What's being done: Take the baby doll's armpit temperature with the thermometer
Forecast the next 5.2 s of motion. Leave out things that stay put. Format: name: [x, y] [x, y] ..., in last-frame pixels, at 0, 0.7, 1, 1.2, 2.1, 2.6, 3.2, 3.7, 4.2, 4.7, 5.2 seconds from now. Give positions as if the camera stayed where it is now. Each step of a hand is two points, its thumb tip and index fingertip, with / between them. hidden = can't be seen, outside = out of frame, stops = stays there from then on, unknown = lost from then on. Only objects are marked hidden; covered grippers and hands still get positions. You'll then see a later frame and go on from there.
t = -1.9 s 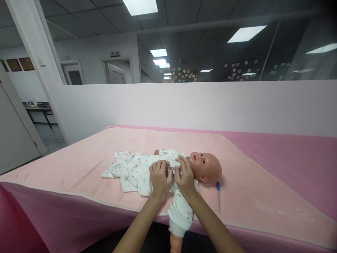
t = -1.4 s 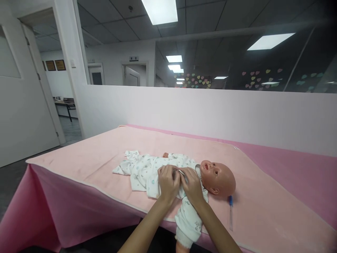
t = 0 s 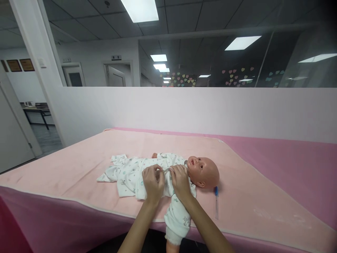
left hand: [161, 170]/[161, 170] [151, 174]/[154, 175] [151, 172]/[155, 172] [152, 173]/[155, 173] [151, 173]/[153, 172] [151, 172]/[153, 171] [152, 172]/[154, 172] [152, 173]/[155, 173] [147, 174]/[150, 171] [147, 172]/[151, 168] [140, 174]/[146, 170]
right hand: [172, 169]/[168, 173] [155, 175]/[150, 174] [156, 174]/[153, 170] [156, 173]/[154, 172] [156, 176]/[153, 172] [155, 175]/[153, 175] [156, 175]/[153, 176] [157, 173]/[156, 171] [178, 186]/[171, 180] [225, 213]/[221, 208] [220, 211]/[215, 206]

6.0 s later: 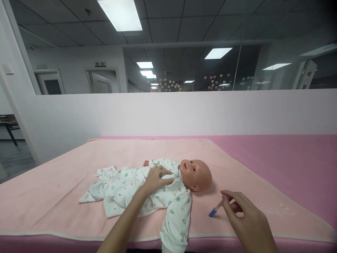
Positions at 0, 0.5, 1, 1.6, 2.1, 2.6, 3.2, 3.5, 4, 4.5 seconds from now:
thermometer with blue cap: [220, 205] [201, 174] hidden hidden hidden hidden hidden hidden hidden hidden
left hand: [173, 179]/[173, 175] [160, 153]/[156, 156] [168, 148]/[164, 147] [165, 160]/[165, 161] [142, 191]/[144, 190] [159, 161]/[158, 163] [157, 162]/[156, 165] stops
right hand: [224, 199]/[222, 197] [205, 167]/[202, 173] [165, 160]/[166, 157] [174, 157]/[172, 157] [181, 169]/[179, 171] [197, 156]/[192, 160] [202, 153]/[198, 155] [197, 155]/[192, 162] [197, 157]/[191, 163] [202, 153]/[199, 152]

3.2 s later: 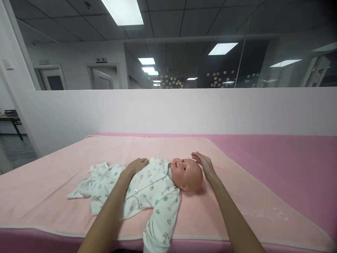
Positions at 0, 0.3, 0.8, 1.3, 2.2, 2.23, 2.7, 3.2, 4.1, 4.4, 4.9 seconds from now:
thermometer with blue cap: hidden hidden hidden hidden hidden hidden hidden [164, 154] [208, 211] [202, 207] [205, 211]
left hand: [149, 160]/[149, 164] [149, 160]/[149, 162] [148, 160]/[148, 162] [148, 160]/[148, 161] [168, 181]/[165, 174] [168, 182]/[165, 174] unknown
right hand: [195, 153]/[191, 155] [189, 155]/[184, 162] [190, 157]/[183, 163] [195, 153]/[192, 151] [189, 157]/[183, 160] [189, 157]/[183, 161] [177, 157]/[174, 159] [170, 155]/[170, 160] [226, 230]/[221, 222] [208, 214]/[206, 207] [162, 178]/[157, 172]

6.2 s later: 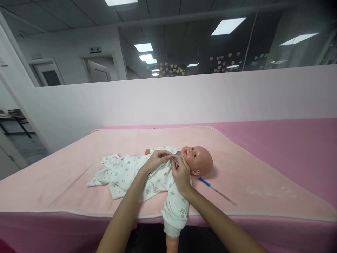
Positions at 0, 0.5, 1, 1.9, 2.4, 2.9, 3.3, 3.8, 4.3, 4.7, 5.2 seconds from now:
left hand: [172, 157]/[174, 156] [173, 161]/[176, 160] [172, 157]/[173, 157] [171, 159]/[173, 159] [171, 159]/[170, 156] [162, 170]/[168, 155] [155, 164]/[157, 158] [156, 164]/[158, 161] [157, 165]/[160, 163] [160, 169]/[160, 170] [161, 168]/[161, 166]
right hand: [174, 161]/[170, 157] [175, 161]/[171, 160] [174, 161]/[170, 159] [175, 161]/[172, 161] [172, 161]/[169, 157] [174, 159]/[171, 156] [160, 165]/[154, 162] [164, 164]/[161, 164] stops

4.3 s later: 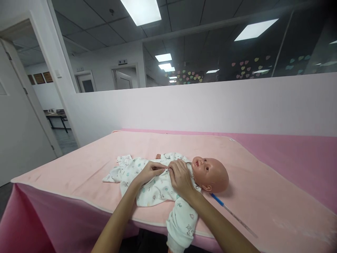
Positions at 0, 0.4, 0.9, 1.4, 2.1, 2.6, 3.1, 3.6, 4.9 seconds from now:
left hand: [166, 170]/[169, 169] [169, 175]/[168, 176] [170, 174]/[170, 172] [169, 173]/[167, 170] [167, 171]/[168, 170] [166, 170]/[166, 169] [152, 180]/[155, 176] [149, 175]/[157, 170] [155, 178]/[158, 175]
right hand: [171, 169]/[168, 171] [172, 169]/[168, 173] [172, 171]/[168, 172] [171, 170]/[167, 171] [171, 170]/[168, 170] [167, 172]/[166, 169] [168, 172]/[166, 173] [159, 175]/[158, 176] [160, 175]/[159, 178]

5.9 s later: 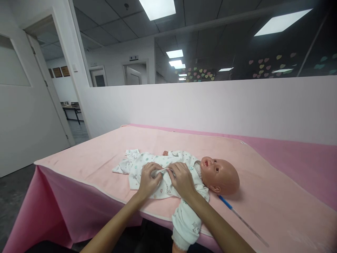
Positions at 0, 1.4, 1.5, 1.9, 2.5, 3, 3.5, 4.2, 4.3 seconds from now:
thermometer with blue cap: [242, 219] [242, 219] [242, 219] [242, 219] [234, 205] [232, 210] [219, 182] [224, 165] [257, 153]
right hand: [169, 169]/[168, 171] [175, 167]/[173, 162] [177, 173]/[175, 166] [247, 231]/[250, 224] [236, 198]/[235, 204] [226, 206]/[224, 213] [218, 167]/[218, 178] [220, 156]/[217, 164] [243, 152]/[231, 158]

